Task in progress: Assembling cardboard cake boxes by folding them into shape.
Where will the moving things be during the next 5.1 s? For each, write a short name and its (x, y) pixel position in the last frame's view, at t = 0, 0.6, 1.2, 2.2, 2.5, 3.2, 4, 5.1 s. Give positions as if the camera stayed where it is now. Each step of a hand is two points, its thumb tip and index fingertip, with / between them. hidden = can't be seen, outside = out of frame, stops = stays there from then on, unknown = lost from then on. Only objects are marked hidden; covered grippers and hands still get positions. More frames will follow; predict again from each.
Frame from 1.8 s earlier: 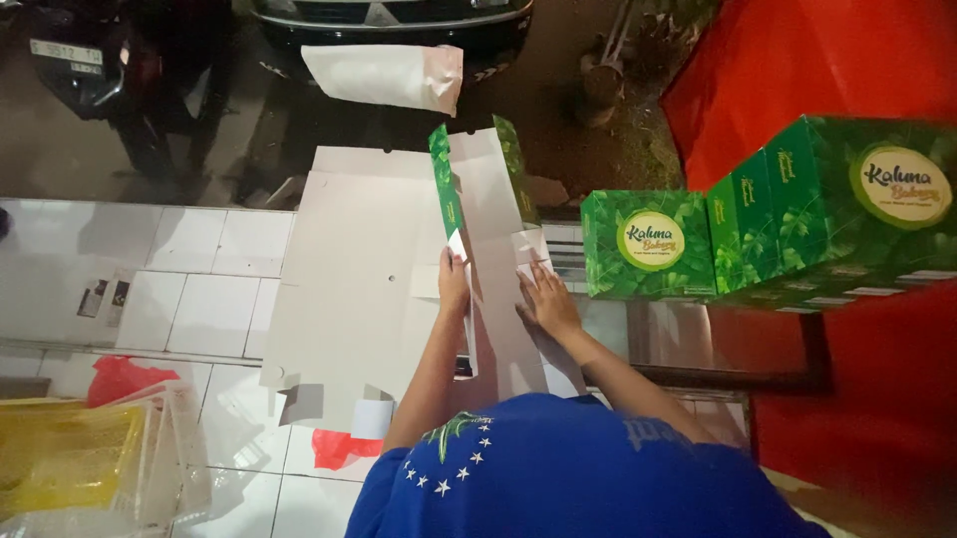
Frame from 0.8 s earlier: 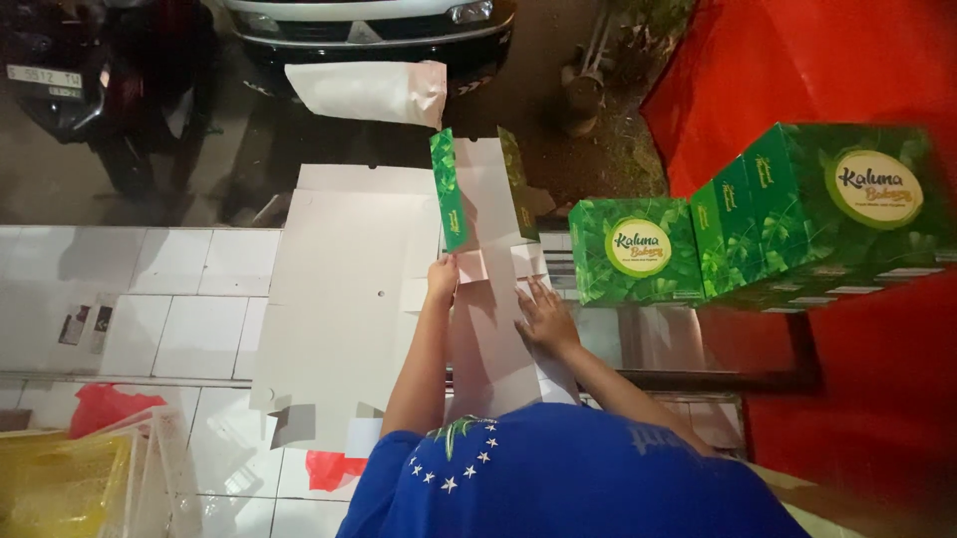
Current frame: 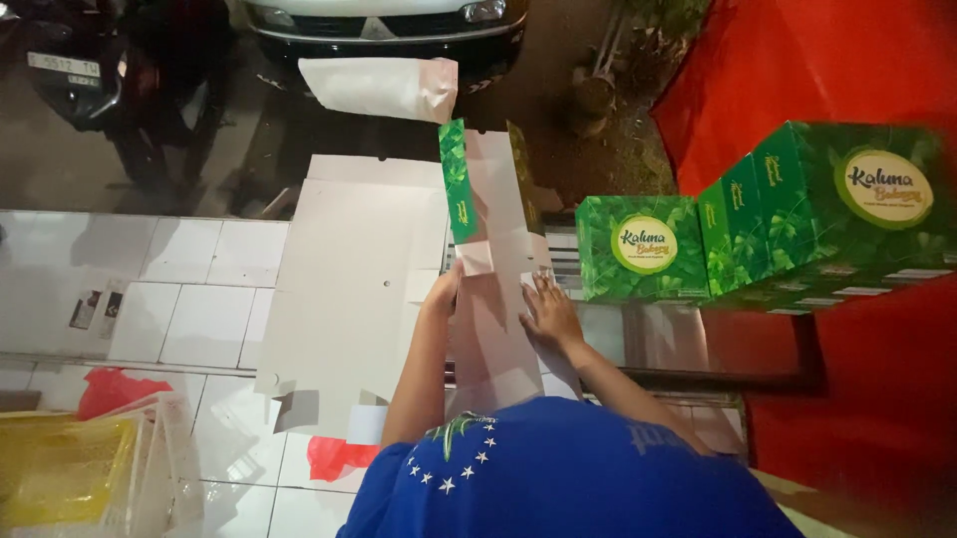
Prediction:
green and white cardboard cake box: (499, 269) (503, 267) (505, 265) (510, 262) (516, 261) stops
left hand: (460, 260)/(478, 274) (466, 274)/(473, 288) (478, 306)/(480, 321) (486, 361)/(474, 369) (471, 370)/(462, 365) (462, 337)/(483, 353) (494, 350)/(474, 367) (475, 374)/(472, 383)

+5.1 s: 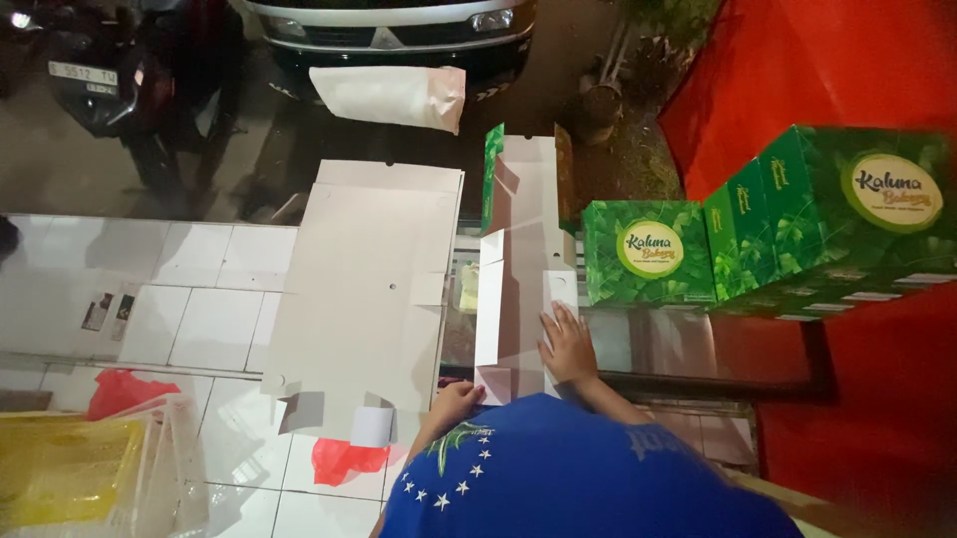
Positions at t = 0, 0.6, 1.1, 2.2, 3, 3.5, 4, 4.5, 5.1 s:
green and white cardboard cake box: (526, 269) (525, 270) (526, 271) (515, 260) (459, 210) (477, 265) stops
left hand: (483, 390)/(479, 398) (505, 387)/(485, 357) (510, 367)/(488, 347) (458, 341)/(464, 327) (422, 344)/(428, 335) (490, 359)/(460, 312) (531, 380)/(532, 345) (519, 360)/(487, 339) (523, 353)/(517, 353)
right hand: (540, 342)/(544, 313) (540, 341)/(545, 312) (540, 344)/(537, 315) (573, 331)/(579, 314) (550, 296)/(554, 275) (554, 335)/(550, 326) (555, 317)/(549, 320) (533, 345)/(534, 351) (530, 341)/(524, 346)

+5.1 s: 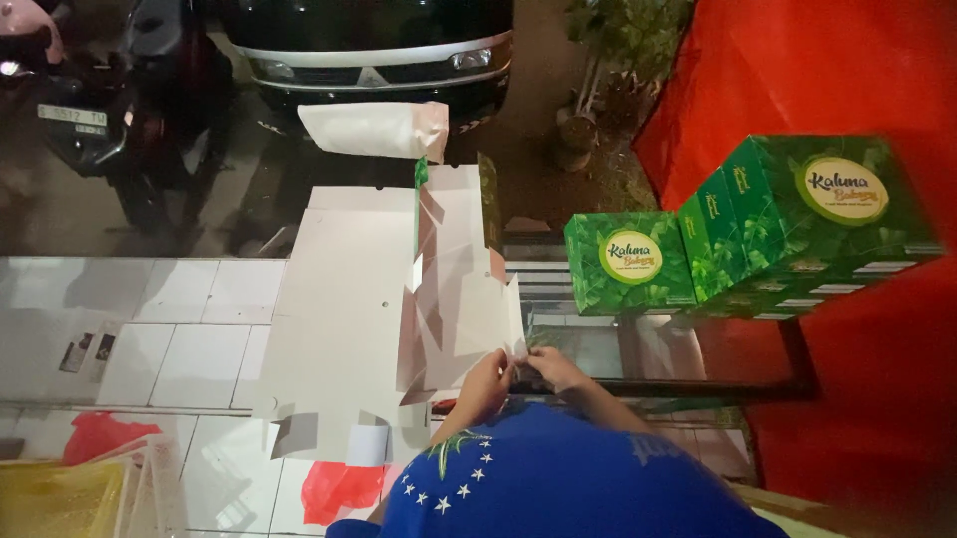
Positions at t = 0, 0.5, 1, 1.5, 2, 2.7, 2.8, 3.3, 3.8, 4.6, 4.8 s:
right hand: (519, 356)/(514, 362) (516, 363)/(516, 367) (525, 366)/(529, 371) (529, 363)/(525, 367) (519, 362)/(524, 370) (515, 364)/(513, 369) (515, 361)/(509, 366) (520, 366)/(515, 367) (523, 355)/(517, 358) (529, 366)/(529, 368) (531, 367)/(532, 370)

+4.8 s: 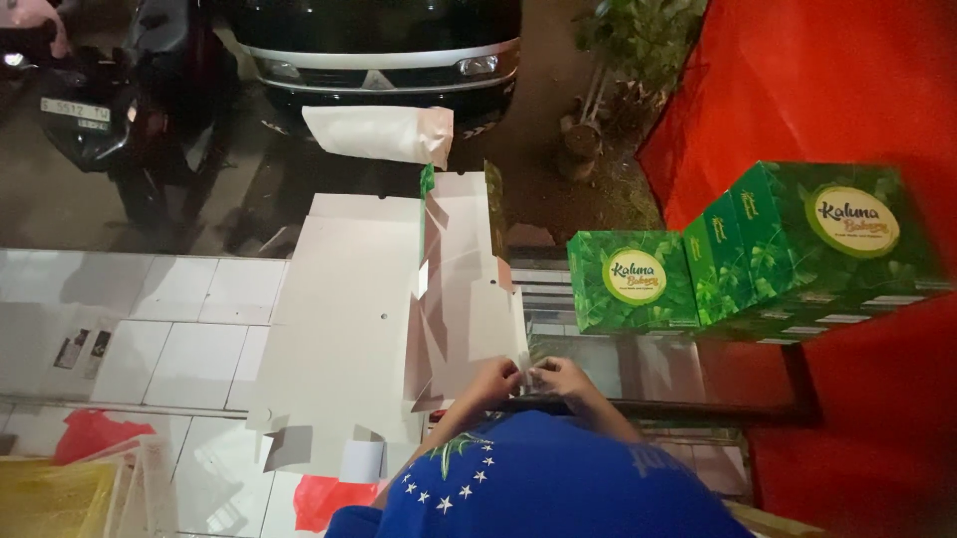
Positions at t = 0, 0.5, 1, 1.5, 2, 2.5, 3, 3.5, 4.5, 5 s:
green and white cardboard cake box: (467, 287) (463, 288) (462, 292) (461, 293) (472, 287) (480, 279) (487, 277) (488, 277) stops
left hand: (521, 374)/(517, 380) (524, 372)/(521, 380) (526, 378)/(526, 383) (522, 381)/(514, 380) (437, 353)/(410, 332) (450, 376)/(443, 375) (470, 381)/(464, 372) (475, 378)/(468, 372) (474, 386)/(472, 378) (475, 389)/(472, 382)
right hand: (531, 369)/(532, 372) (530, 367)/(527, 369) (524, 374)/(528, 375) (520, 373)/(529, 371) (532, 363)/(539, 356) (492, 416)/(483, 395) (494, 390)/(482, 370) (491, 383)/(485, 370) (487, 388)/(488, 385) (480, 392)/(487, 394)

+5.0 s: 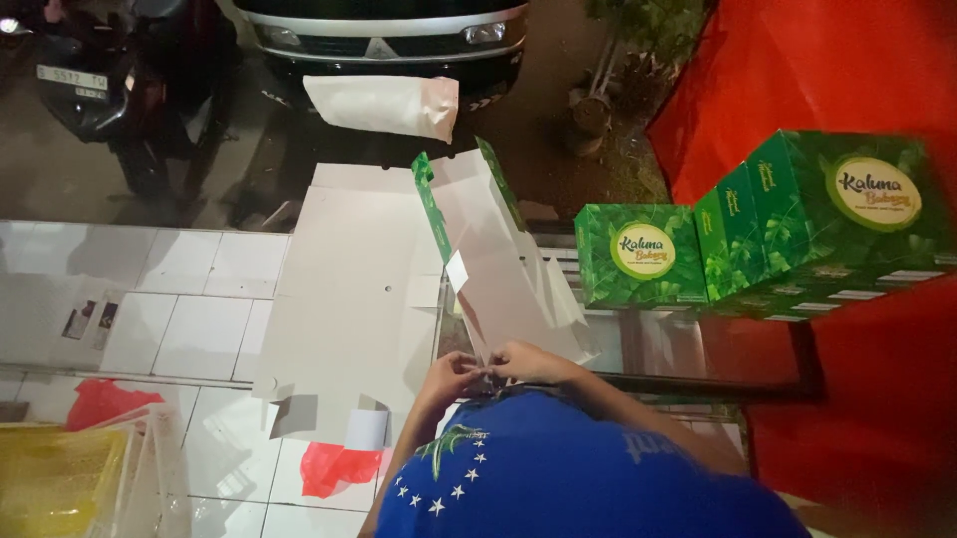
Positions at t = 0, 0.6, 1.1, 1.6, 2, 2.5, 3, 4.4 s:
green and white cardboard cake box: (496, 266) (493, 270) (494, 269) (497, 269) (495, 268) (498, 275) (499, 290) (504, 284)
left hand: (480, 371)/(477, 364) (492, 372)/(488, 379) (481, 377)/(470, 383) (481, 374)/(481, 385) (477, 364)/(483, 374) (460, 312)/(452, 319) (462, 289)/(436, 283) (464, 315)/(465, 301)
right hand: (486, 374)/(493, 376) (483, 376)/(482, 380) (474, 379)/(480, 376) (476, 380)/(482, 386) (479, 382)/(472, 375) (479, 400)/(475, 392) (490, 421)/(479, 417) (462, 296)/(470, 291)

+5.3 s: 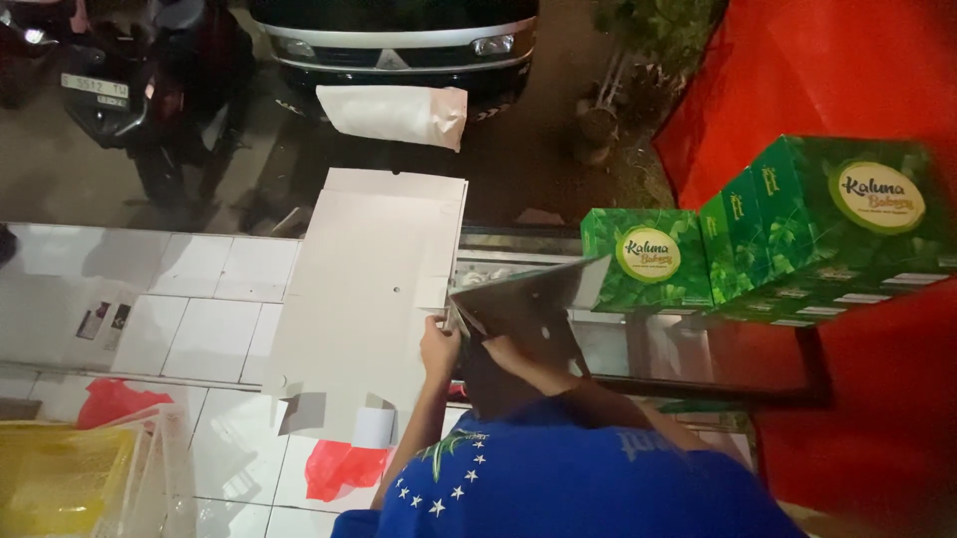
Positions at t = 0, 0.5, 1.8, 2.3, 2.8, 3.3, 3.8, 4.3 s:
green and white cardboard cake box: (522, 326) (517, 313) (534, 327) (541, 328) (538, 336) (535, 335) (515, 329) (493, 317)
left hand: (456, 324)/(442, 318) (455, 331)/(452, 329) (460, 326)/(457, 329) (468, 327)/(465, 330) (465, 329)/(464, 329) (463, 332)/(460, 327) (469, 346)/(438, 313) (451, 326)/(440, 306)
right hand: (476, 333)/(473, 315) (469, 326)/(464, 318) (478, 321)/(475, 316) (488, 337)/(482, 326) (497, 340)/(489, 320) (508, 358)/(500, 330) (492, 356)/(485, 319) (562, 336)/(564, 339)

